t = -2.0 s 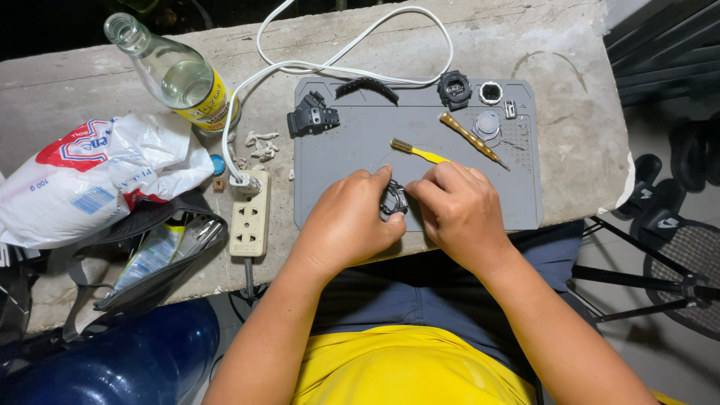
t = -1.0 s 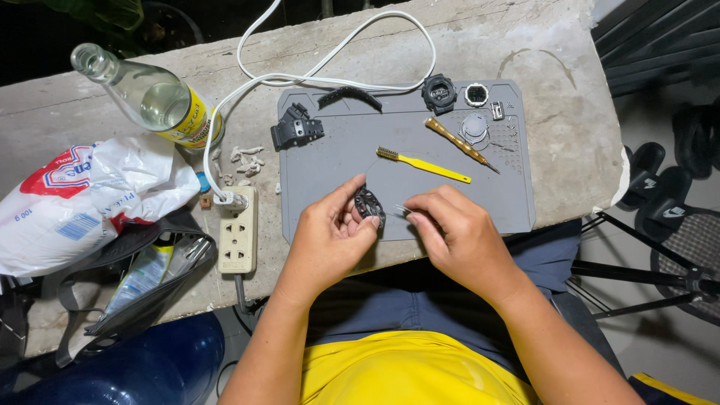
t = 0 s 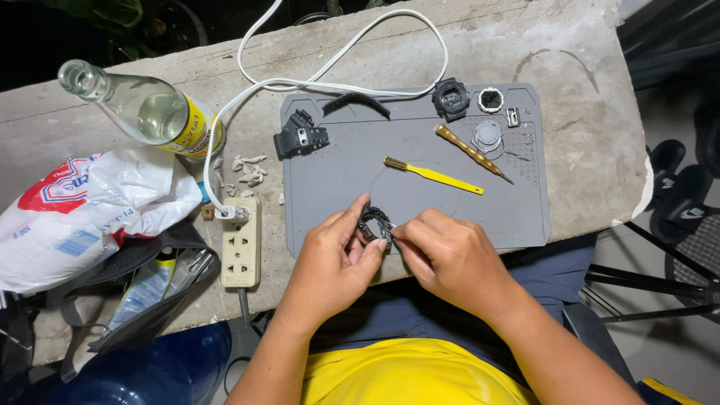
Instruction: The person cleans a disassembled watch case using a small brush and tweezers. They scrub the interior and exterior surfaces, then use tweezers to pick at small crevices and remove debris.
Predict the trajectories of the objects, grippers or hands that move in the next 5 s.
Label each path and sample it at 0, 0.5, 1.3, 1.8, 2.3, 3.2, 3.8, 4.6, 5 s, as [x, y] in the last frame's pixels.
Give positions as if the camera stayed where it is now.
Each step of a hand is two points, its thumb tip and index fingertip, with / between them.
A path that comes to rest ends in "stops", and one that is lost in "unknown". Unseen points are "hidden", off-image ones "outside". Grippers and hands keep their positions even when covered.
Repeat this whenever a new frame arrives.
black ring-shaped watch bezel: [375, 226] [376, 228] [360, 230] [357, 229] [354, 228] [356, 219] [355, 218] [356, 219] [364, 221]
black metal tweezers: [393, 235] [397, 211] [402, 215] [378, 229] hidden hidden hidden hidden [387, 215]
left hand: [375, 243]/[364, 197] [375, 246]/[366, 197] [359, 242]/[355, 203] [355, 239]/[348, 206] [347, 227]/[341, 199] [353, 206]/[354, 183] [351, 204]/[355, 184] [351, 204]/[355, 185] [345, 225]/[347, 196]
right hand: [400, 238]/[399, 243] [401, 218]/[401, 226] [416, 210]/[413, 209] [379, 227]/[373, 213] [372, 229]/[375, 234] [373, 211]/[372, 220] [368, 208]/[368, 214] [371, 209]/[365, 212] [408, 211]/[396, 211]

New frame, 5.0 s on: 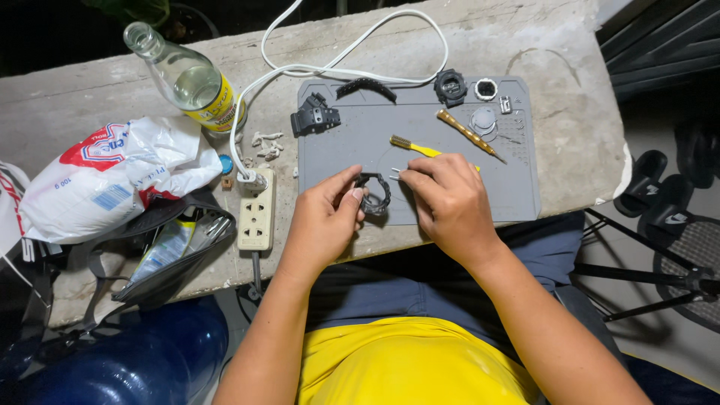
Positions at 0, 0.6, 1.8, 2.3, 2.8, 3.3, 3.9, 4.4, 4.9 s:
black ring-shaped watch bezel: [372, 194] [380, 195] [346, 182] [328, 190] [313, 187] [335, 194] [330, 195] [321, 206] [324, 210]
black metal tweezers: [397, 173] [403, 175] [399, 189] stops
left hand: [355, 195]/[357, 170] [366, 190]/[362, 182] [319, 211]/[324, 196] [306, 214]/[302, 198] [289, 211]/[288, 195] [260, 216]/[250, 198] [229, 230]/[237, 206] [303, 226]/[308, 208] [310, 218]/[317, 210]
right hand: [413, 179]/[402, 179] [422, 181]/[407, 180] [345, 211]/[327, 189] [339, 202]/[338, 197] [328, 200]/[323, 167] [328, 203]/[326, 169] [345, 203]/[341, 174] [322, 224]/[324, 175] [322, 232]/[322, 193]

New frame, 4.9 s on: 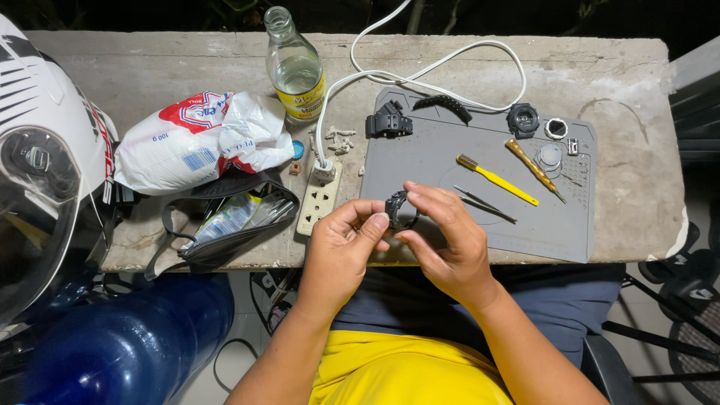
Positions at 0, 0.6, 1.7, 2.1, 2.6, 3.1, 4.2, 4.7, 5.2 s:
black ring-shaped watch bezel: [401, 209] [399, 212] [404, 216] [409, 210] [412, 214] [412, 215] [414, 215] [411, 221] [410, 221]
left hand: [382, 215]/[386, 208] [381, 216]/[384, 213] [388, 220]/[392, 214] [396, 223]/[399, 213] [405, 228]/[404, 222] [406, 230]/[406, 224] [410, 230]/[409, 225] [404, 225]/[405, 224] [398, 225]/[399, 224]
right hand: [398, 230]/[409, 193] [399, 235]/[387, 231] [399, 235]/[410, 196] [417, 224]/[412, 217] [411, 232]/[409, 227] [415, 233]/[415, 230] [418, 229]/[420, 231] [421, 231]/[417, 236] [419, 230]/[413, 230]

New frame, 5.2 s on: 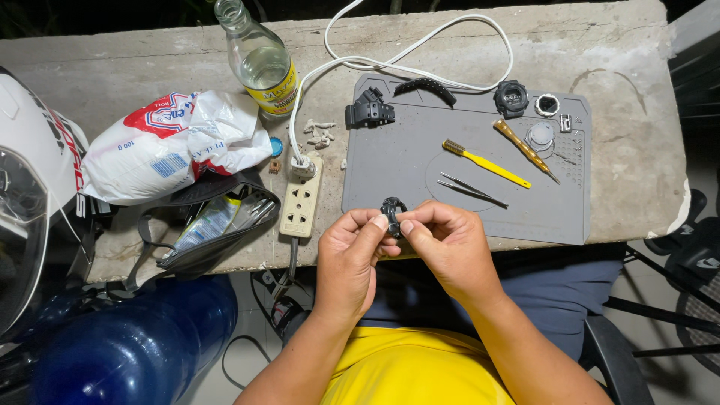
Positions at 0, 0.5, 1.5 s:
right hand: [402, 224]/[396, 225] [400, 227]/[399, 227] [447, 202]/[439, 236]

